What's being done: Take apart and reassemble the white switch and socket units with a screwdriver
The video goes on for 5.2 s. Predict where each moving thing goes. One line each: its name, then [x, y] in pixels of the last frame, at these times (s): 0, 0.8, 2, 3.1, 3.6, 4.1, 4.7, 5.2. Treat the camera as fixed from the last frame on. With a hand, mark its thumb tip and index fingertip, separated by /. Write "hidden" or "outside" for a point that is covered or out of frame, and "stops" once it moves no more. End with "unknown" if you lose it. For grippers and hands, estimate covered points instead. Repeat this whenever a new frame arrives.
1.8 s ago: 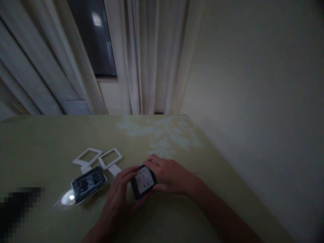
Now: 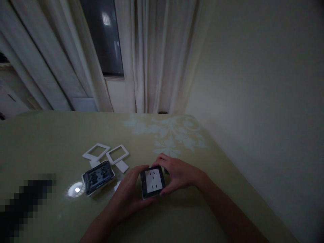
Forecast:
left hand: [151, 195]/[148, 167] [149, 195]/[153, 169] [150, 197]/[151, 175] [153, 202]/[154, 176] [153, 197]/[154, 173] [150, 189]/[151, 169] [153, 192]/[149, 170] [151, 191]/[145, 165]
right hand: [162, 198]/[151, 170] [160, 199]/[150, 171] [161, 199]/[152, 173] [162, 197]/[157, 180] [163, 192]/[158, 176] [160, 190]/[153, 169] [159, 197]/[149, 173] [156, 195]/[149, 170]

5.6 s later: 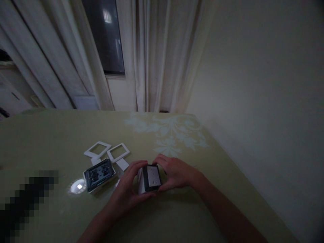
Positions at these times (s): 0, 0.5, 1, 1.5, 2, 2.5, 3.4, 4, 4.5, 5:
socket unit with white face and black rim: [149, 178] [152, 178] [153, 179] [152, 179] [153, 180] [154, 180] [153, 181] [162, 186] [163, 187] [157, 180]
green-handled screwdriver: hidden hidden hidden hidden hidden hidden hidden [180, 176] [169, 183] [165, 184]
left hand: [152, 190]/[147, 164] [150, 193]/[148, 165] [149, 194]/[149, 166] [150, 192]/[148, 168] [150, 192]/[149, 166] [151, 195]/[150, 169] [152, 194]/[148, 171] [160, 200]/[157, 176] [162, 200]/[158, 176] [155, 189]/[153, 170]
right hand: [157, 193]/[152, 168] [160, 193]/[155, 168] [160, 194]/[155, 168] [159, 195]/[151, 169] [160, 196]/[151, 169] [161, 197]/[152, 169] [160, 197]/[151, 172] [191, 141]/[185, 152] [181, 157]/[174, 166] [162, 182]/[162, 175]

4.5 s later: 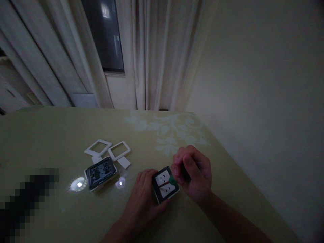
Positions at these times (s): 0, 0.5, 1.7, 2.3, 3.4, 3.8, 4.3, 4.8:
socket unit with white face and black rim: [165, 185] [159, 177] [156, 186] [158, 190] [160, 190] [162, 188] stops
green-handled screwdriver: [174, 181] [169, 182] [157, 173] [155, 187] [173, 187] [177, 186] [181, 181] [194, 173]
left hand: [163, 198]/[160, 174] [157, 187]/[154, 168] [155, 188]/[149, 173] [151, 182]/[147, 182] [156, 183]/[149, 193] [157, 182]/[153, 193] [157, 180]/[150, 193] [156, 178]/[151, 191]
right hand: [185, 155]/[178, 164] [166, 180]/[166, 174] [158, 173]/[154, 148] [157, 185]/[150, 158] [174, 182]/[180, 158] [174, 187]/[187, 160] [185, 178]/[194, 153] [197, 153]/[197, 145]

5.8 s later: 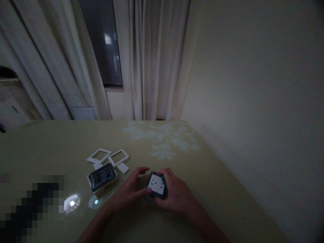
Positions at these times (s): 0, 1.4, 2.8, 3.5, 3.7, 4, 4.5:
socket unit with white face and black rim: [157, 185] [141, 166] [80, 159] [82, 156] [80, 158] stops
green-handled screwdriver: [164, 180] hidden [192, 185] [184, 186] [181, 184] [180, 182] [182, 187]
black switch module: [102, 176] [102, 176] [102, 176] [102, 176] [102, 176] [105, 176] [145, 195]
white switch back box: [104, 184] [104, 184] [104, 184] [104, 184] [104, 184] [106, 181] [148, 197]
left hand: [150, 188]/[149, 170] [143, 174]/[135, 159] [87, 160]/[74, 162] [89, 157]/[70, 159] [96, 162]/[86, 155] [112, 181]/[104, 168] [146, 208]/[147, 181]

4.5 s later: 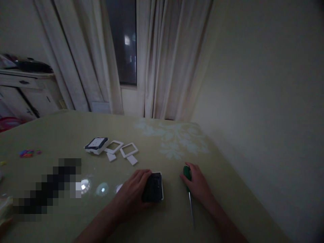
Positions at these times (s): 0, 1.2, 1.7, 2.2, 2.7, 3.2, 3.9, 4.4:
black switch module: [152, 188] [168, 178] [169, 179] [186, 169] [189, 165] [189, 165] [176, 176] [169, 178]
white switch back box: [155, 190] [166, 195] stops
left hand: [151, 200]/[154, 175] [162, 167]/[168, 173] [165, 179]/[168, 177] [150, 165]/[150, 165] [160, 160]/[159, 155] [158, 162]/[156, 157] [149, 169]/[150, 164] [164, 181]/[164, 175]
right hand: [182, 174]/[183, 164] [171, 171]/[167, 172] [171, 169]/[168, 172] [191, 165]/[189, 166] [195, 166]/[193, 166] [194, 167]/[194, 167] [185, 184]/[183, 183] [179, 190]/[180, 176]

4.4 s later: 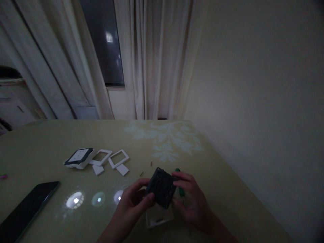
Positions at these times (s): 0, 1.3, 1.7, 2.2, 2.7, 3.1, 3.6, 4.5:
black switch module: [161, 188] [158, 205] [157, 206] [159, 204] [160, 198] stops
left hand: [156, 192]/[156, 184] [147, 227]/[150, 192] [145, 230]/[151, 192] [143, 226]/[149, 191] [146, 218]/[152, 186] [139, 177]/[141, 170] [136, 184]/[145, 179] [147, 187]/[150, 191]
right hand: [174, 198]/[174, 184] [164, 231]/[160, 189] [163, 230]/[158, 189] [165, 228]/[160, 186] [166, 220]/[161, 183] [175, 179]/[173, 169] [177, 179]/[176, 173] [179, 176]/[177, 172]

